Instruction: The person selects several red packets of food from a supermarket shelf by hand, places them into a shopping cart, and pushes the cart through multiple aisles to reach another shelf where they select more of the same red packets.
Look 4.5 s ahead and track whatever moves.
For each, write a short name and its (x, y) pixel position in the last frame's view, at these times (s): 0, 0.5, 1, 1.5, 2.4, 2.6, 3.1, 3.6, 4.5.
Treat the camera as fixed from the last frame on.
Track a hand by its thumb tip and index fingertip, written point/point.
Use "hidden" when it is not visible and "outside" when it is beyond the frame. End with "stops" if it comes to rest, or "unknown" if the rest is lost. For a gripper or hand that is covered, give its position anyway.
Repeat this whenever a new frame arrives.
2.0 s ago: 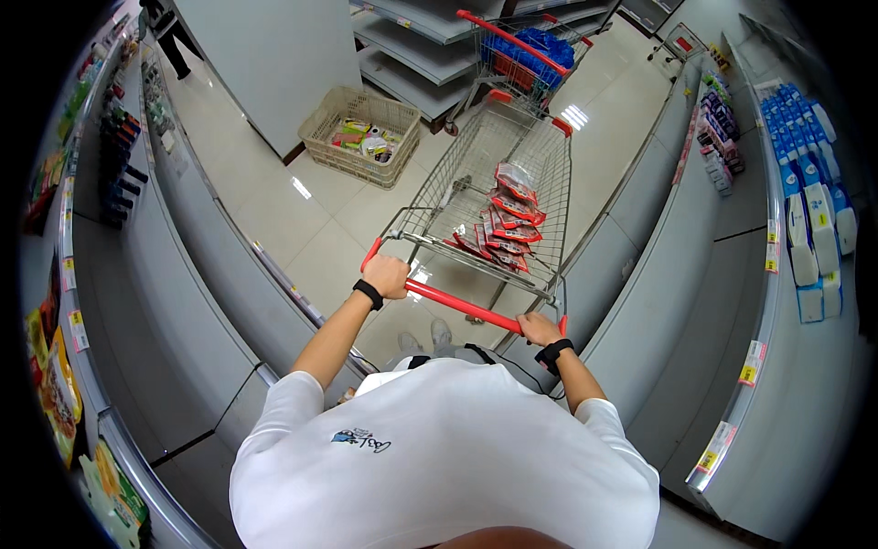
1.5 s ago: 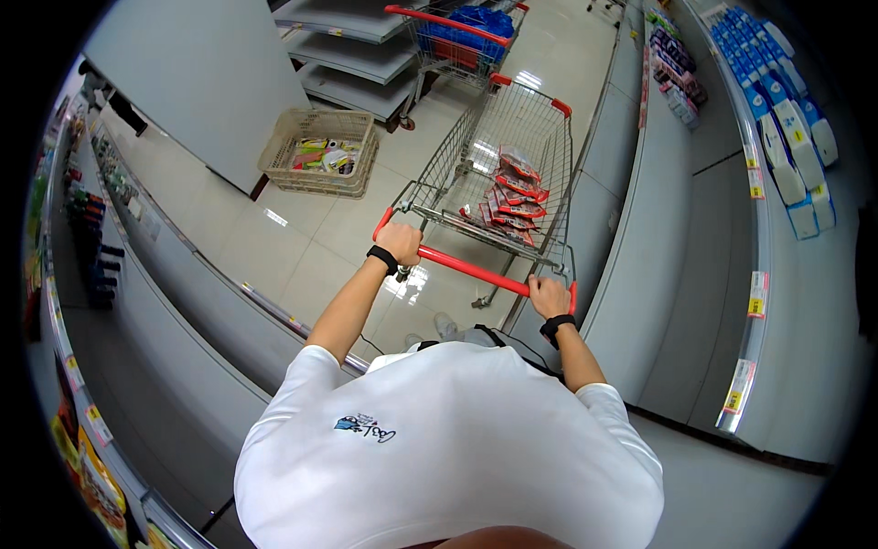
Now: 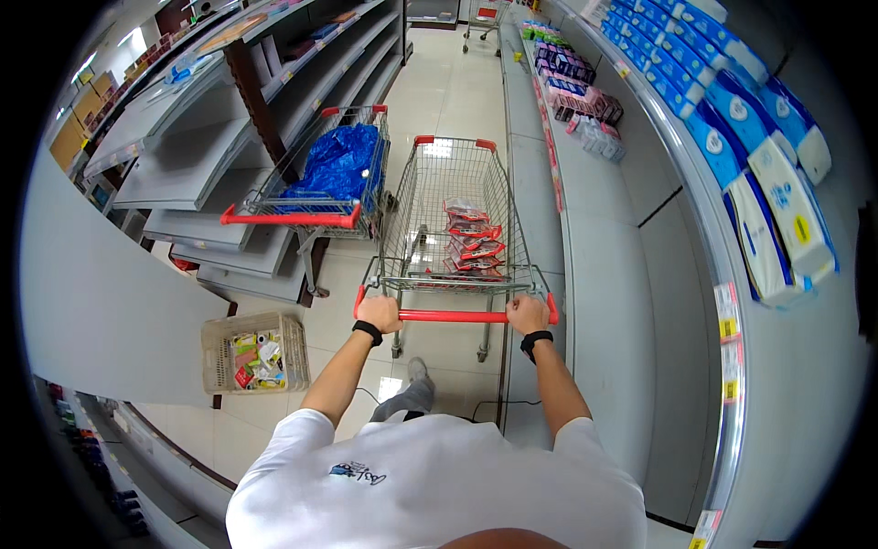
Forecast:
wire shopping cart with red handle: (454, 226) (458, 170) (463, 131) (467, 108) (470, 73) (470, 69) (468, 59) (469, 45) (459, 34)
left hand: (392, 317)/(387, 314) (414, 237)/(408, 236) (414, 185)/(409, 187) (426, 152)/(423, 153) (428, 99)/(426, 100) (429, 94)/(427, 95) (430, 78)/(428, 80) (437, 59)/(435, 60) (439, 47)/(437, 48)
right hand: (511, 301)/(514, 303) (517, 174)/(524, 151) (570, 44)/outside (528, 10)/outside outside outside outside outside outside

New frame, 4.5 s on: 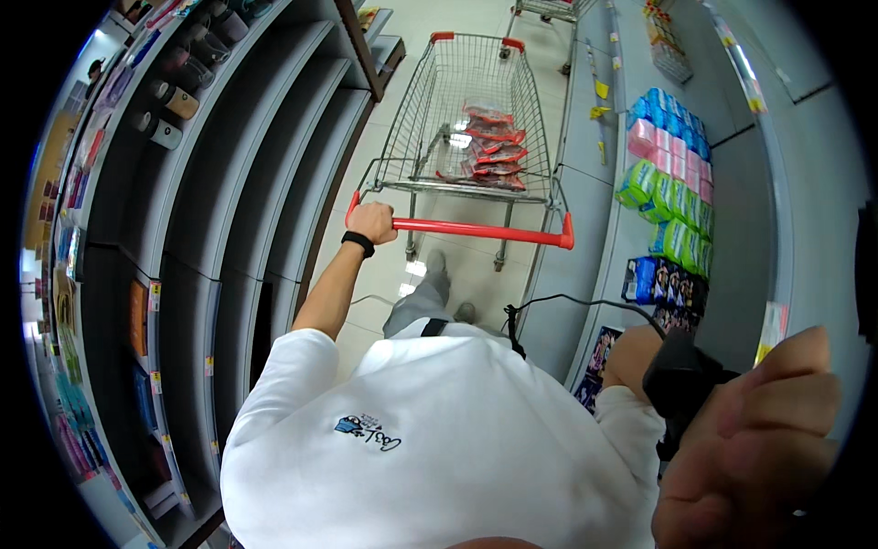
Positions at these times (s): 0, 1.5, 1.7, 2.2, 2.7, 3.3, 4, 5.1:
wire shopping cart with red handle: (466, 133) (469, 3) outside outside outside outside outside outside
left hand: (386, 225)/(383, 222) (403, 49)/(401, 50) (411, 37)/(406, 38) (420, 7)/(416, 8) outside outside outside outside

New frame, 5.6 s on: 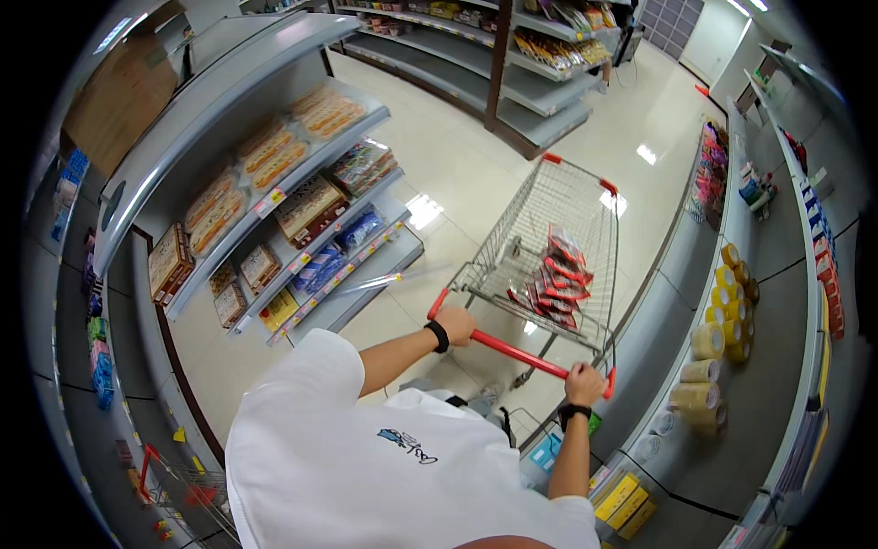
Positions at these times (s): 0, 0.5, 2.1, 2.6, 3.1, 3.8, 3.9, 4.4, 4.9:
wire shopping cart with red handle: (546, 264) (554, 195) (466, 81) (442, 67) (414, 53) (382, 44) (377, 44) (366, 48) (357, 46)
left hand: (464, 339)/(458, 334) (498, 288)/(493, 286) (478, 143)/(472, 146) (453, 119)/(448, 121) (378, 109)/(377, 109) (396, 70)/(392, 76) (385, 71)/(383, 77) (344, 80)/(335, 85) (354, 68)/(349, 70)
right hand: (580, 364)/(580, 370) (606, 278)/(607, 287) (525, 109)/(529, 115) (499, 87)/(505, 93) (445, 76)/(448, 79) (437, 64)/(438, 67) (438, 65)/(441, 68) (426, 63)/(429, 66) (410, 57)/(413, 59)

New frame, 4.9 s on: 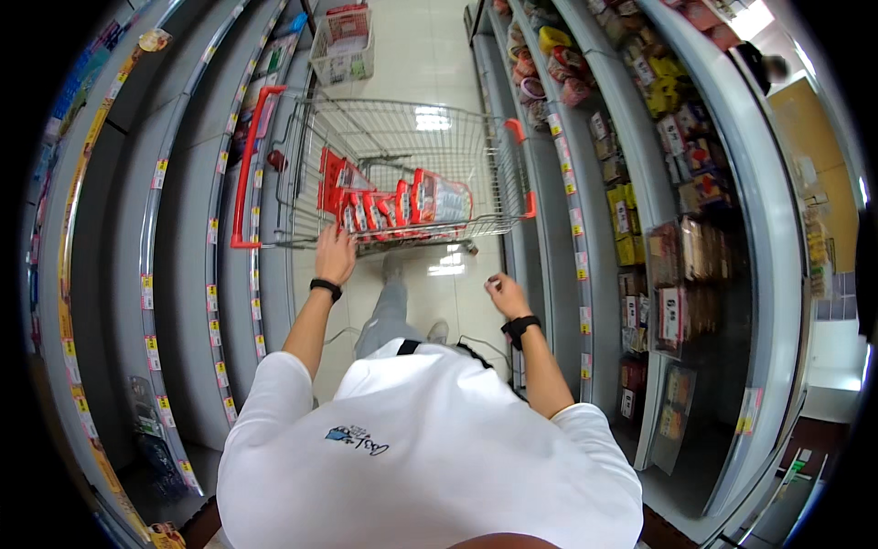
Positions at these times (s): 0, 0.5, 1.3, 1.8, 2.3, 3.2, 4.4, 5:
wire shopping cart with red handle: (391, 176) (384, 143) (393, 110) (393, 99) stops
red noodle packet: (442, 198) (442, 198) (455, 221) (455, 225) (465, 198) (688, 83) (777, 71) (774, 81)
left hand: (351, 242)/(344, 232) (372, 199)/(362, 205) (360, 192)/(351, 197) (360, 198)/(352, 204) (362, 190)/(355, 192) (377, 160)/(365, 170) (361, 161)/(351, 173) (359, 164)/(350, 176)
right hand: (485, 284)/(490, 281) (435, 193)/(443, 196) (416, 175)/(425, 182) (414, 177)/(425, 179) (448, 158)/(453, 164) (716, 4)/(721, 5) unknown

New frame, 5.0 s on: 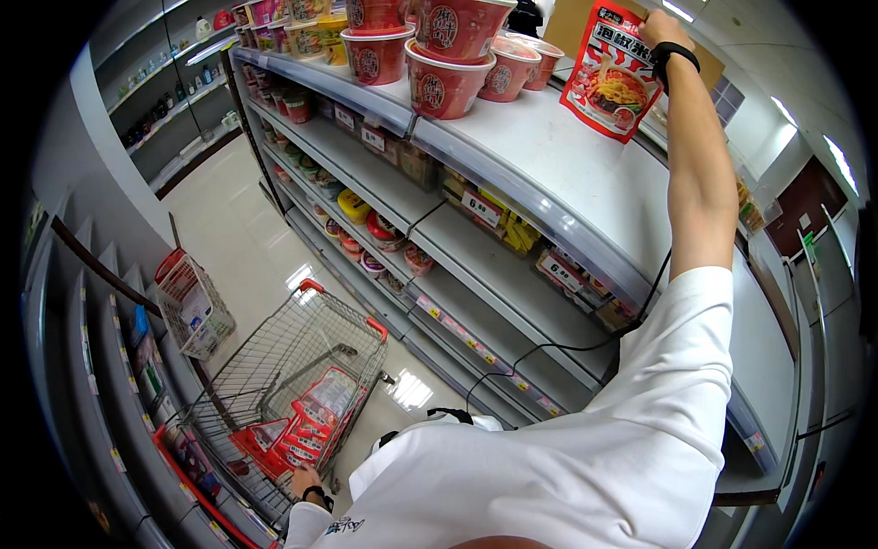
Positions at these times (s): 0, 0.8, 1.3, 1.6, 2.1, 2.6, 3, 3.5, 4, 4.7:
red noodle packet: (327, 397) (327, 397) (327, 397) (327, 397) (330, 394) (336, 394) (332, 384) (321, 352) (338, 293) (727, 163)
left hand: (302, 462)/(304, 473) (306, 460)/(307, 469) (310, 456)/(311, 467) (315, 455)/(317, 464) (322, 461)/(320, 471) (327, 464)/(326, 474) (324, 464)/(324, 474) stops
right hand: (648, 24)/(651, 18) outside (253, 231)/(264, 207) (269, 355)/(274, 341) (316, 421)/(317, 409) (321, 424)/(325, 412) (327, 389)/(333, 382) (324, 345)/(328, 342) (341, 266)/(343, 260) unknown

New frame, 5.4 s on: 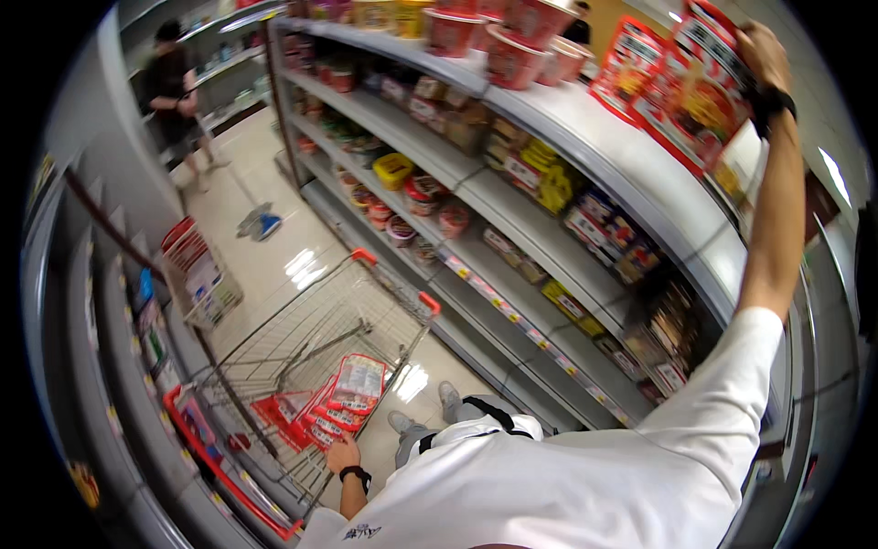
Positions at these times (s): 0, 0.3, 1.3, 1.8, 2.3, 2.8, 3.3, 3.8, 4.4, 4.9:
red noodle packet: (697, 91) (666, 94) (633, 86) (635, 85) (633, 78) stops
red noodle packet: (355, 384) (355, 384) (355, 384) (355, 384) (355, 384) (355, 384) (355, 384) (355, 384) (357, 373) (348, 350)
left hand: (344, 434)/(342, 446) (337, 437)/(335, 451) (334, 431)/(333, 443) (337, 428)/(334, 443) (336, 429)/(334, 444) (338, 428)/(337, 442) (344, 425)/(343, 437) (354, 417)/(352, 428) (360, 426)/(357, 435) (360, 432)/(357, 441)
right hand: (739, 26)/(745, 29) (718, 46)/(716, 42) (672, 28)/(674, 24) (669, 27)/(672, 25) (669, 32)/(674, 31) (663, 0)/(668, 5) (365, 136)/(380, 124) (300, 340)/(303, 329) (356, 397)/(355, 393) (354, 341)/(358, 337)

